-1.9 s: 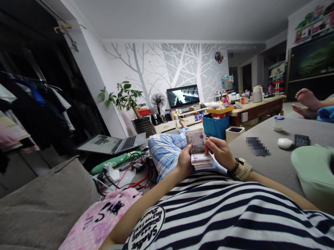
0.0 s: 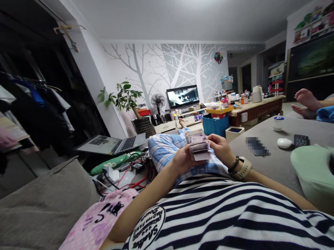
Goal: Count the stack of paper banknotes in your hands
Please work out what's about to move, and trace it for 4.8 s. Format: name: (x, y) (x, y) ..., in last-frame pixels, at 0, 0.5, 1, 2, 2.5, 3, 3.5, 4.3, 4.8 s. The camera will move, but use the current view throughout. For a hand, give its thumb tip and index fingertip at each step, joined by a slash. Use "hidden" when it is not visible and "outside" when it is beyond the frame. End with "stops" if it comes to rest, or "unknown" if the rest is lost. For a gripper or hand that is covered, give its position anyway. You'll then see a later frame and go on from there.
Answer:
left hand: (193, 144)/(201, 145) (187, 138)/(193, 136) unknown
right hand: (204, 140)/(209, 145) (202, 143)/(205, 148) (201, 143)/(202, 146) (202, 139)/(208, 146) (202, 141)/(207, 144) (203, 141)/(206, 143) (203, 140)/(205, 143) (204, 139)/(207, 146) (203, 139)/(208, 147)

